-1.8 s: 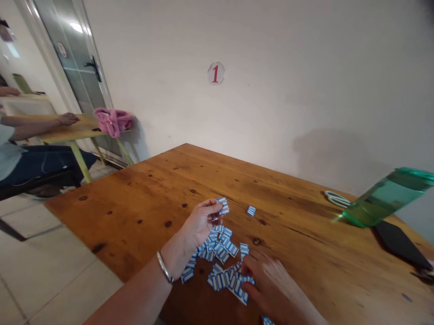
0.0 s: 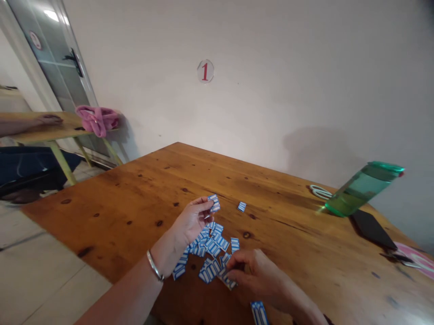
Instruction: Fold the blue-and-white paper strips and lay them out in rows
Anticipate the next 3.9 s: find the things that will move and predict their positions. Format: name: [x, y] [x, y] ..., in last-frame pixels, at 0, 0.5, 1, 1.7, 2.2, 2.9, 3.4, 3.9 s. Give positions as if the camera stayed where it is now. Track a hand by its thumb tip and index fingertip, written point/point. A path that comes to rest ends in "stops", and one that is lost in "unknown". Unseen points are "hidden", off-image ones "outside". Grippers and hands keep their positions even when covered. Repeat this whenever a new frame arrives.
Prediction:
stack of blue-and-white paper strips: [214, 203] [214, 204] [217, 205] [239, 228] stops
left hand: [216, 203]/[209, 202] [215, 204]/[210, 202] [219, 206]/[212, 205] [245, 229]/[241, 231] stops
right hand: [232, 270]/[228, 277] [239, 270]/[219, 259] [237, 246]/[238, 250] [245, 228]/[246, 234] stops

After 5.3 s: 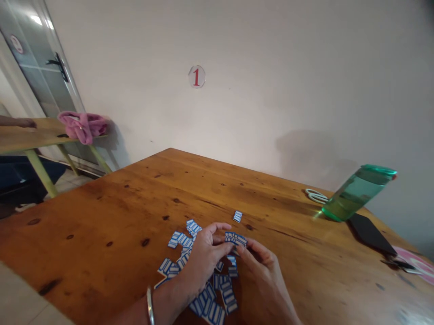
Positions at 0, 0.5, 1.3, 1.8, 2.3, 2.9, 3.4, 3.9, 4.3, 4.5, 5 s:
stack of blue-and-white paper strips: [235, 239] [236, 242] [238, 255] [240, 254] [239, 254] [240, 254] [240, 254] stops
left hand: [236, 245]/[231, 229] [238, 247]/[236, 232] [225, 247]/[229, 248] [225, 269]/[228, 241] [226, 273]/[230, 242] [228, 276]/[232, 244] [224, 258]/[230, 235] [230, 256]/[236, 256] [228, 251]/[234, 255] [227, 251]/[234, 253] [222, 251]/[230, 234]

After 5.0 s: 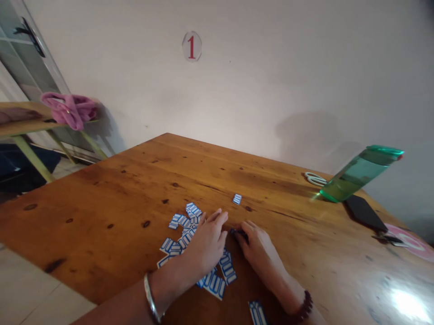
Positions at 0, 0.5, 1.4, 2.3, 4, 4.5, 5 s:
stack of blue-and-white paper strips: [236, 232] [236, 233] [234, 230] [235, 233] hidden [249, 203] [249, 203]
left hand: [222, 231]/[229, 216] [221, 238]/[231, 219] [230, 232]/[231, 233] [227, 230]/[231, 230] [207, 203]/[212, 203] [194, 191]/[196, 191] [193, 193]/[198, 192]

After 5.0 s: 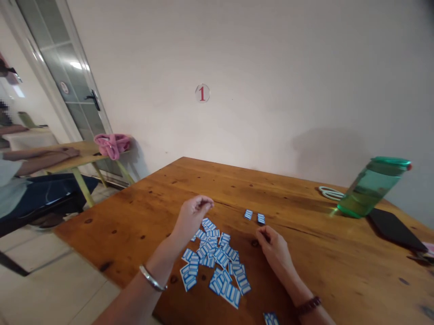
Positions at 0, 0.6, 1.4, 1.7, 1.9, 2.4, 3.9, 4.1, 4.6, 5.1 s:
stack of blue-and-white paper strips: hidden hidden [216, 227] [216, 227] [217, 229] [238, 238] [205, 209] [207, 211] [212, 215] [233, 229]
blue-and-white paper strip: hidden hidden hidden hidden hidden hidden [231, 295] [232, 296] [231, 295] [243, 242]
left hand: [209, 206]/[213, 206] [219, 262]/[222, 241] [213, 230]/[217, 230] [212, 230]/[217, 229] [213, 229]/[218, 231] [232, 238]/[241, 241] [209, 210]/[207, 209] [211, 211]/[209, 211] [216, 215]/[214, 215] [236, 230]/[236, 230]
right hand: [258, 231]/[257, 238] [256, 233]/[255, 240] [255, 234]/[253, 242] [254, 235]/[251, 242] [253, 235]/[250, 242] [244, 237]/[239, 239] [234, 268]/[228, 274] [238, 281]/[235, 284] [239, 302]/[231, 295] [244, 241]/[244, 247]

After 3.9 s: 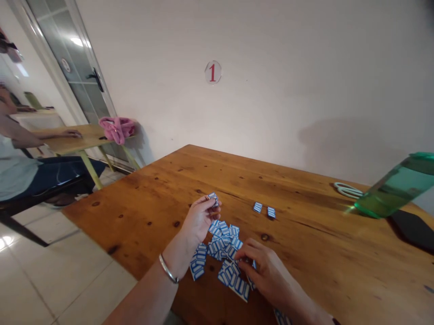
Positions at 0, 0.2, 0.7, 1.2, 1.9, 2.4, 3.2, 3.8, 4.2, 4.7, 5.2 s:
stack of blue-and-white paper strips: [214, 200] [215, 202] [220, 206] [243, 221] [253, 230] [246, 221] [236, 212] [237, 213] [243, 220] [250, 229] [249, 228]
blue-and-white paper strip: [239, 287] [240, 288] [239, 287] [255, 237] [255, 230] hidden hidden hidden hidden hidden hidden
left hand: [218, 200]/[216, 199] [219, 202]/[217, 201] [225, 206]/[223, 206] [247, 223]/[246, 222] [257, 231]/[256, 231] [250, 222]/[249, 224] [239, 212]/[236, 214] [239, 214]/[237, 216] [244, 220]/[243, 221] [251, 228]/[248, 230] [252, 230]/[253, 232]
right hand: [242, 260]/[236, 266] [246, 273]/[243, 275] [246, 293]/[238, 285] [256, 236]/[255, 241] [256, 229]/[259, 237] [253, 233]/[254, 239] [236, 281]/[226, 271] [235, 278]/[229, 279] [246, 244]/[246, 244] [257, 228]/[260, 236] [256, 233]/[253, 235]

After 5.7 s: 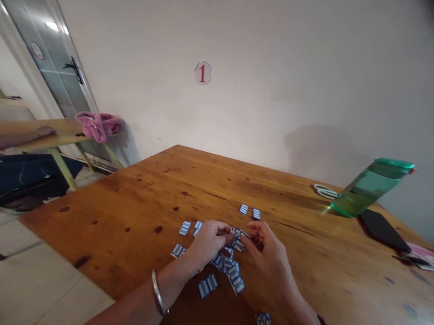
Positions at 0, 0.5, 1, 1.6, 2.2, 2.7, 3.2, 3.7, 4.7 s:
stack of blue-and-white paper strips: [237, 234] [238, 237] [239, 238] [232, 230] [205, 202] [209, 206] [226, 224] [234, 230] [235, 232]
blue-and-white paper strip: hidden hidden hidden hidden hidden [229, 248] [244, 232] [239, 234] [237, 234]
left hand: [242, 238]/[242, 240] [243, 243]/[244, 246] [245, 245]/[242, 249] [236, 230]/[229, 228] [205, 205]/[199, 202] [209, 206]/[203, 206] [230, 223]/[228, 226] [236, 232]/[236, 233] [240, 234]/[240, 235]
right hand: [243, 235]/[246, 229] [242, 237]/[245, 227] [242, 238]/[244, 228] [244, 233]/[244, 230] [230, 249]/[226, 250] [230, 246]/[229, 248] [245, 228]/[249, 235] [239, 230]/[244, 239] [238, 231]/[242, 240]

